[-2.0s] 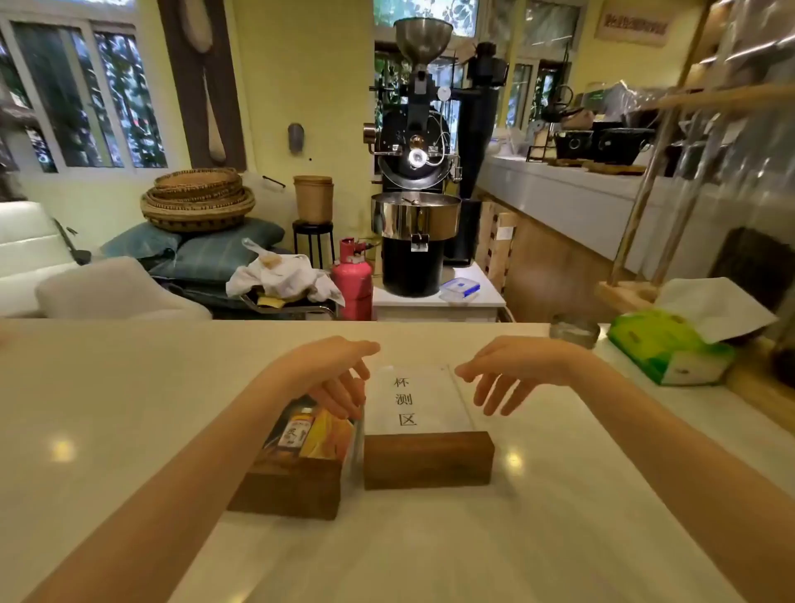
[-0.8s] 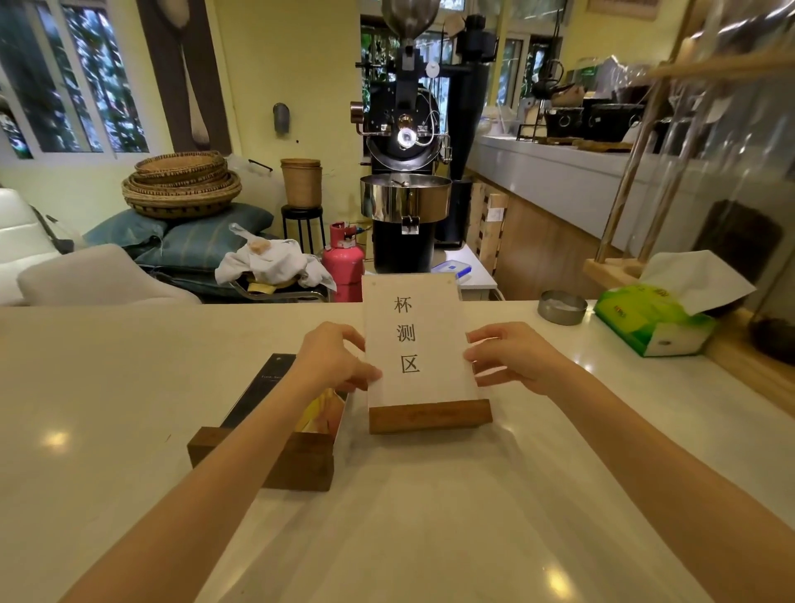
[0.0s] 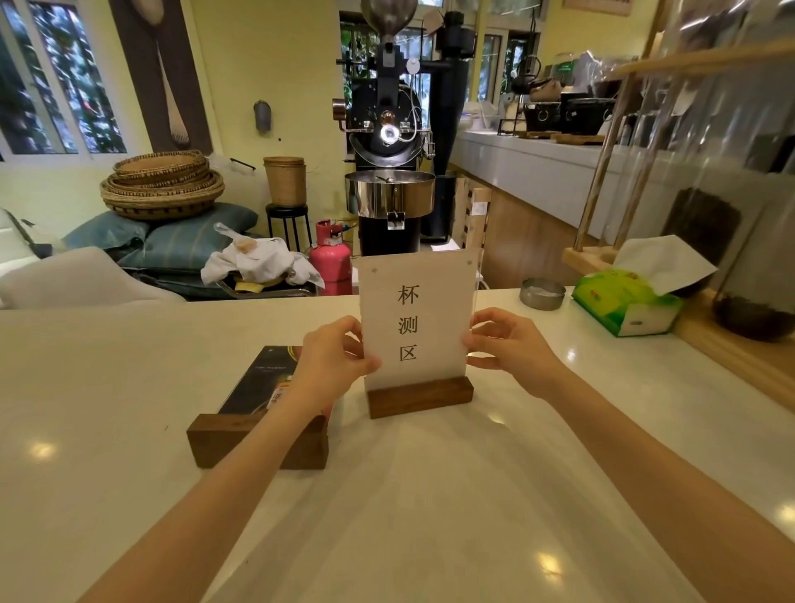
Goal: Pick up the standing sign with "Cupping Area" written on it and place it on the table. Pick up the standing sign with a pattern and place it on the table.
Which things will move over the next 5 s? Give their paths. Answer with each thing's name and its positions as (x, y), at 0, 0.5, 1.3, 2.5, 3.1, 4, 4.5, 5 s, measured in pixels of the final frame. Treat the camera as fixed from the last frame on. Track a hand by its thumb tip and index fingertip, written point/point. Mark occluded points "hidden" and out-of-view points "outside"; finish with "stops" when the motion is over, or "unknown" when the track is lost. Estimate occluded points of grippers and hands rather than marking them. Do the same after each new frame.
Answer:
white Cupping Area sign with wooden base: (417, 333) (418, 333) (417, 331) (417, 331) (417, 331) (421, 330) (429, 336) (536, 331)
patterned picture sign with wooden base: (271, 404) (271, 404) (269, 405) (247, 353) (251, 367) (254, 368) (280, 355) (402, 319)
left hand: (381, 361)/(370, 342) (382, 360)/(370, 342) (229, 380)/(235, 382) (222, 387)/(206, 370) (223, 403)/(205, 383) (223, 400)/(222, 373) (251, 388)/(242, 369) (395, 356)/(394, 360)
right hand: (461, 338)/(462, 326) (459, 345)/(465, 338) (323, 393)/(328, 402) (306, 367)/(315, 348) (311, 384)/(320, 364) (444, 357)/(471, 320) (460, 354)/(470, 346) (562, 363)/(585, 368)

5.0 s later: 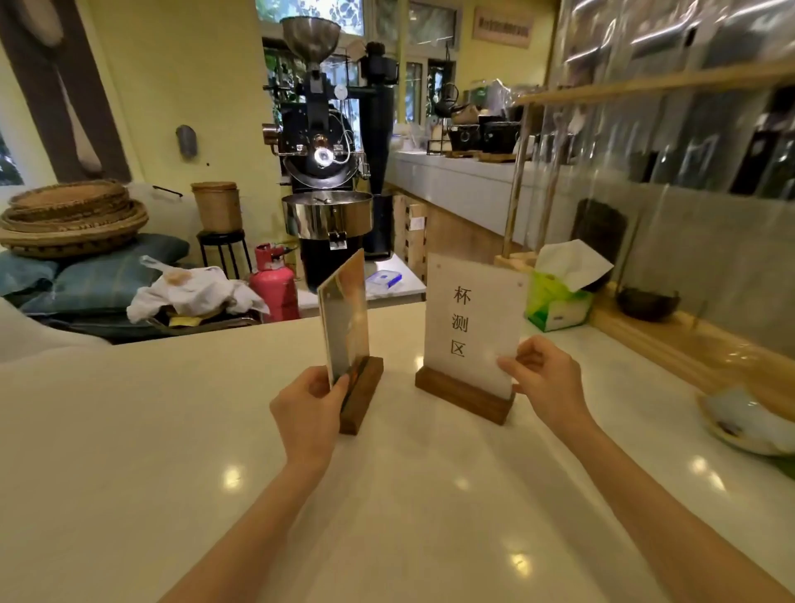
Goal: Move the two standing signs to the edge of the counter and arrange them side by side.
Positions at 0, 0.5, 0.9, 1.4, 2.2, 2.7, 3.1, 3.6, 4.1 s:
white Cupping Area sign with wooden base: (472, 336) (583, 321) (636, 309) (692, 297) (710, 291) stops
patterned picture sign with wooden base: (349, 338) (480, 315) (570, 307) (625, 302) (635, 303) (625, 308) (634, 314) stops
left hand: (347, 374)/(346, 378) (501, 352)/(486, 332) (595, 346)/(579, 321) (653, 345)/(632, 320) (627, 293)/(602, 278) (593, 306)/(593, 297) (601, 307)/(604, 302) (613, 309)/(606, 298) (619, 319)/(605, 297)
right hand: (497, 362)/(516, 364) (601, 349)/(620, 351) (647, 336)/(660, 335) (683, 329)/(703, 330) (716, 301)/(712, 295) (654, 329)/(650, 326) (665, 335)/(659, 328) stops

